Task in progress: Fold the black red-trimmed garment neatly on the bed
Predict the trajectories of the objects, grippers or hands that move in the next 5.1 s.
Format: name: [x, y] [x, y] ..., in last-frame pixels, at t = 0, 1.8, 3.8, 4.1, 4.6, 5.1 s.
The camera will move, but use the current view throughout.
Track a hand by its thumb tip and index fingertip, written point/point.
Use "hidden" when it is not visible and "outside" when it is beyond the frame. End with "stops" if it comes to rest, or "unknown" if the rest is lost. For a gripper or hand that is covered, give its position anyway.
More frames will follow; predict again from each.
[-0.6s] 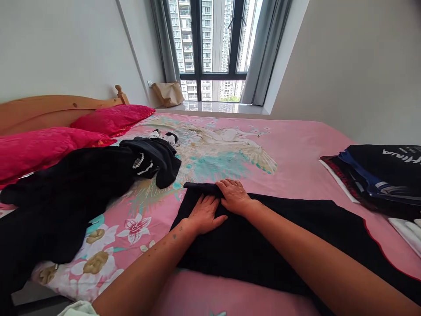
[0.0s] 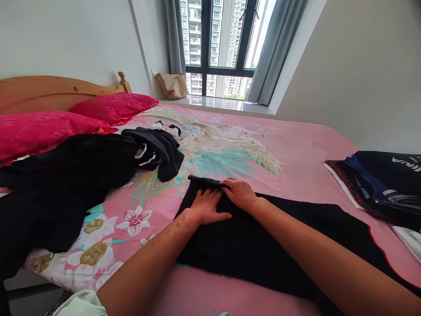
black red-trimmed garment: [266, 244] [295, 247] hidden [258, 227] [262, 229] [315, 258]
left hand: [232, 216]/[226, 191] outside unknown
right hand: [224, 187]/[220, 185] outside unknown

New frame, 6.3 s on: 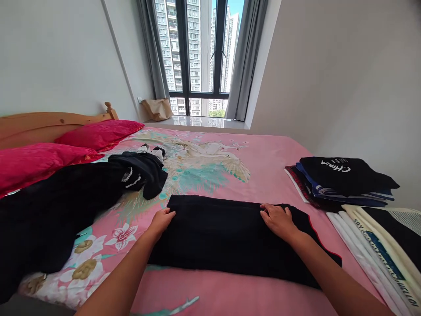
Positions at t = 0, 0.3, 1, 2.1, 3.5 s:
left hand: [178, 210]/[176, 212] [177, 210]/[176, 213] [175, 232]/[165, 236] [182, 237]/[183, 229] [169, 229]/[165, 222]
right hand: [262, 211]/[260, 209] [262, 209]/[259, 213] [267, 252]/[264, 239] [243, 242]/[230, 229] [240, 240]/[228, 231]

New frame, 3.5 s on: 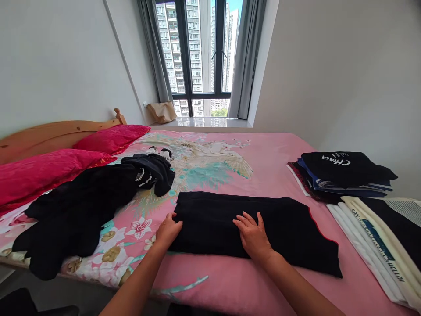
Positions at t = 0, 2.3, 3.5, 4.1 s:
right hand: [243, 229]/[232, 222] outside [278, 204]/[284, 196] [243, 220]/[245, 207]

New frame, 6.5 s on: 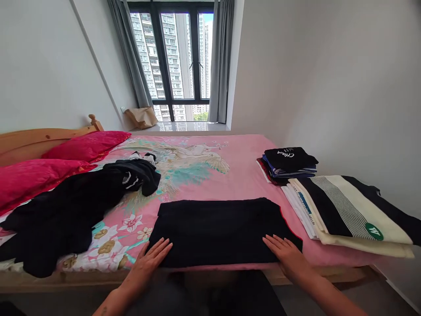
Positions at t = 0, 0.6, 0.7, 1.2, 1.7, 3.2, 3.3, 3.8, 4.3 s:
left hand: [155, 259]/[172, 245] [189, 220]/[193, 211] [191, 223]/[191, 210] [191, 216]/[192, 208] [186, 196]/[186, 199] [200, 216]/[197, 202] [197, 221]/[195, 206] [195, 221]/[194, 207] [233, 210]/[233, 202]
right hand: [285, 255]/[262, 238] [211, 218]/[209, 210] [219, 216]/[219, 207] [248, 205]/[247, 198] unknown

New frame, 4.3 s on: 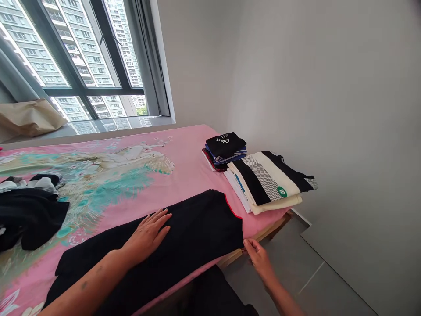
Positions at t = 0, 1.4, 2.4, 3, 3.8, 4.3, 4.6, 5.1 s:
black red-trimmed garment: [168, 248] [172, 230] [169, 234] stops
left hand: [168, 227]/[171, 215] [204, 191]/[205, 188] [208, 193]/[211, 191] [207, 194]/[207, 189] [204, 187]/[206, 186] [209, 196]/[210, 188] [214, 199]/[213, 192] [218, 200]/[216, 191]
right hand: [245, 240]/[244, 245] [223, 216]/[216, 206] [207, 201]/[212, 191] [215, 194]/[214, 186] [209, 190]/[207, 188] [211, 190]/[208, 190] [215, 185]/[211, 184] [250, 228]/[248, 227]

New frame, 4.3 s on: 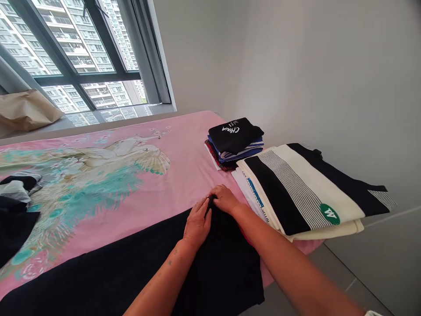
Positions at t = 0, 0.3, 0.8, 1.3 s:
black red-trimmed garment: [148, 274] [151, 273] [141, 291] [140, 301]
left hand: [210, 210]/[211, 199] [216, 215]/[216, 203] [222, 218]/[220, 203] [240, 269]/[242, 243]
right hand: [214, 199]/[209, 198] [219, 192]/[213, 191] [276, 283]/[271, 274] [258, 299]/[258, 293]

